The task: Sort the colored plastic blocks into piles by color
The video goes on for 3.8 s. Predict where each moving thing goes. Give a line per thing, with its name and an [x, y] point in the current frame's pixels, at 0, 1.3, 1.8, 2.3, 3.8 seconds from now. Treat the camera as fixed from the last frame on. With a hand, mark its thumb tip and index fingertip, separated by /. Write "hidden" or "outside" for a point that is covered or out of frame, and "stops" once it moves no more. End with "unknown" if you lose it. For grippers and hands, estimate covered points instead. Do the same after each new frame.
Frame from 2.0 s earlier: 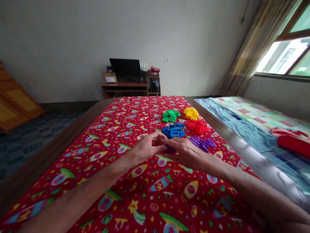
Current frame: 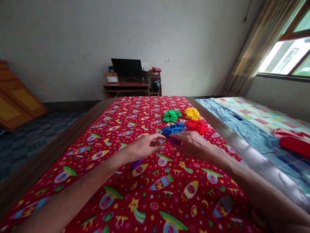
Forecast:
left hand: [163, 150]/[163, 144] [168, 150]/[169, 151] [172, 154]/[175, 149] [197, 160]/[190, 139] unknown
right hand: [172, 147]/[169, 143] [191, 133]/[191, 137] [200, 129]/[202, 135] [202, 139]/[200, 144] [224, 114]/[217, 120]

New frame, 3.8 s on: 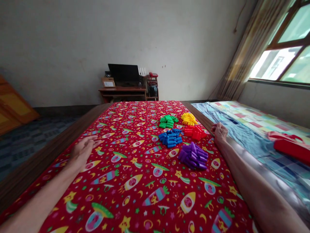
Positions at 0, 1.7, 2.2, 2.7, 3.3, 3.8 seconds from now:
bunch of purple blocks: [194, 156] [194, 156] [191, 163] [191, 163] [190, 166] [192, 158]
heap of multicolored plastic blocks: hidden [176, 131] [158, 145] [154, 144] [152, 149] [148, 151]
right hand: [220, 119]/[213, 126] [173, 108]/[166, 114] [150, 109]/[144, 116] [144, 119]/[139, 130] [149, 125]/[143, 130] [183, 109]/[173, 118]

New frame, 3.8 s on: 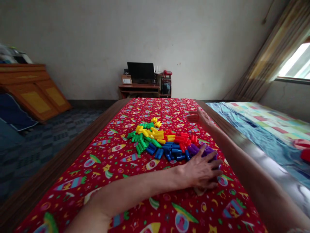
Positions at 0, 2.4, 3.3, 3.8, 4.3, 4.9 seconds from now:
heap of multicolored plastic blocks: [164, 142] [137, 143] [125, 144] [127, 145] [130, 148] [133, 145]
left hand: [218, 185]/[221, 173] [141, 113]/[139, 115] [119, 137]/[117, 127] [121, 121]/[121, 119] [127, 152]/[131, 133] [122, 150]/[121, 131]
right hand: [199, 106]/[187, 114] [154, 129]/[151, 131] [138, 149]/[134, 138] [143, 123]/[143, 120] [147, 150]/[139, 135] [155, 152]/[146, 137]

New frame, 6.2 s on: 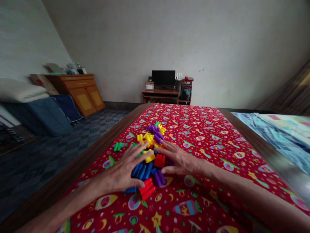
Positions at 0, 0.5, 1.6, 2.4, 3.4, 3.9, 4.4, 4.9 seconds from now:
heap of multicolored plastic blocks: [149, 157] [148, 153] [151, 155] [154, 159] [177, 150] [177, 150] [177, 151] [184, 156]
left hand: [146, 179]/[152, 153] [121, 162]/[123, 145] [158, 118]/[161, 120] [133, 193]/[136, 148] [135, 137]/[135, 133] [131, 142]/[132, 138] [153, 133]/[155, 131] [177, 122]/[179, 123]
right hand: [161, 170]/[153, 148] [175, 157]/[171, 141] [198, 142]/[193, 141] [198, 141]/[193, 142] [203, 142]/[197, 140] [205, 140]/[198, 137] [206, 137]/[200, 135] [208, 132]/[201, 134]

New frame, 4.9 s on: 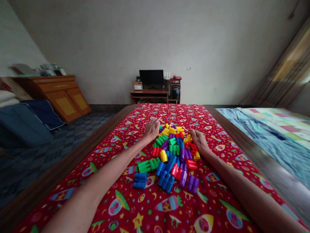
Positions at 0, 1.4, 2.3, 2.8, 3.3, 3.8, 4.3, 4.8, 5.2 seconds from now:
heap of multicolored plastic blocks: [170, 155] [169, 150] [166, 148] [163, 149] stops
yellow plastic block: hidden hidden hidden hidden hidden [208, 122] [208, 120] [213, 125] [213, 125]
left hand: [161, 122]/[164, 123] [200, 216]/[206, 203] [147, 145]/[153, 137] [155, 126]/[160, 126] [151, 125]/[155, 130] [151, 125]/[155, 130] [152, 126]/[155, 130] [152, 126]/[155, 130] [152, 125]/[155, 127]
right hand: [191, 130]/[186, 132] [187, 130]/[180, 131] [190, 124]/[184, 123] [175, 127]/[166, 134] [171, 139]/[172, 140] [205, 123]/[208, 126] [207, 120]/[205, 121] [170, 130]/[167, 126] [177, 124]/[173, 124]

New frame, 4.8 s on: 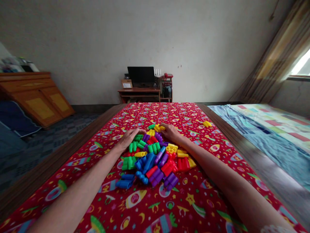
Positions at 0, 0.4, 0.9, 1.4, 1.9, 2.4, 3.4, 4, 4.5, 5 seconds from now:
yellow plastic block: [161, 127] [166, 125] [198, 119] [201, 122] stops
yellow plastic block: [157, 129] [157, 129] [157, 129] [157, 129] [186, 122] [196, 124] stops
yellow plastic block: [171, 150] [171, 150] [171, 150] [171, 150] [171, 150] [171, 150] [171, 149] [177, 140] [198, 127] [198, 127]
left hand: [141, 128]/[145, 133] [140, 128]/[145, 129] [144, 131]/[146, 134] [144, 132]/[147, 134] [144, 132]/[147, 134] [144, 132]/[147, 135] [144, 133]/[147, 134] [144, 133]/[147, 135] [144, 133]/[147, 135] [150, 139]/[154, 137]
right hand: [162, 131]/[158, 127] [169, 125]/[165, 125] [201, 121]/[198, 118] [171, 126]/[166, 124] [183, 128]/[181, 129] [173, 136]/[175, 140] [171, 149]/[172, 148] [178, 135]/[176, 139] [208, 119]/[207, 118] [163, 137]/[157, 131]

